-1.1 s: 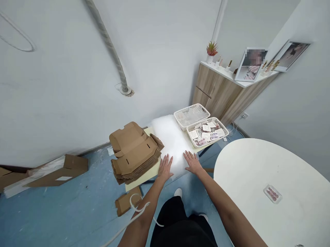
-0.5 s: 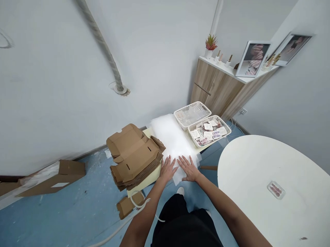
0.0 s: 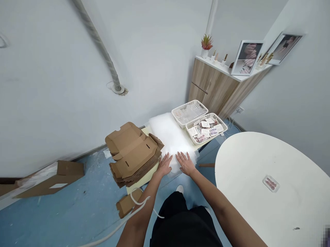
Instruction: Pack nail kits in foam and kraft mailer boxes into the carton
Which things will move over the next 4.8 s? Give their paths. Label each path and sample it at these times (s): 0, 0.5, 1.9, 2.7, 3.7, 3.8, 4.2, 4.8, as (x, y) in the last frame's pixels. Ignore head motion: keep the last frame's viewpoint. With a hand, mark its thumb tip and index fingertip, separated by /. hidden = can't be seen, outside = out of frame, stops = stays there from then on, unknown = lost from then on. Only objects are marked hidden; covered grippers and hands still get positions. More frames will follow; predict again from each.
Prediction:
white foam sheet: (172, 143) (172, 141) (181, 154) (248, 156) (246, 196) (243, 196) (243, 190) (243, 190)
left hand: (171, 167)/(173, 156) (173, 163)/(173, 158) (171, 150)/(171, 142) (245, 171)/(248, 169) (235, 201)/(240, 203) (233, 196)/(238, 198) (235, 179)/(238, 171) (240, 200)/(246, 185)
right hand: (181, 167)/(175, 156) (181, 165)/(176, 155) (189, 148)/(186, 149) (310, 189)/(297, 185) (264, 212)/(258, 203) (256, 210)/(252, 197) (239, 191)/(245, 181) (264, 182)/(271, 174)

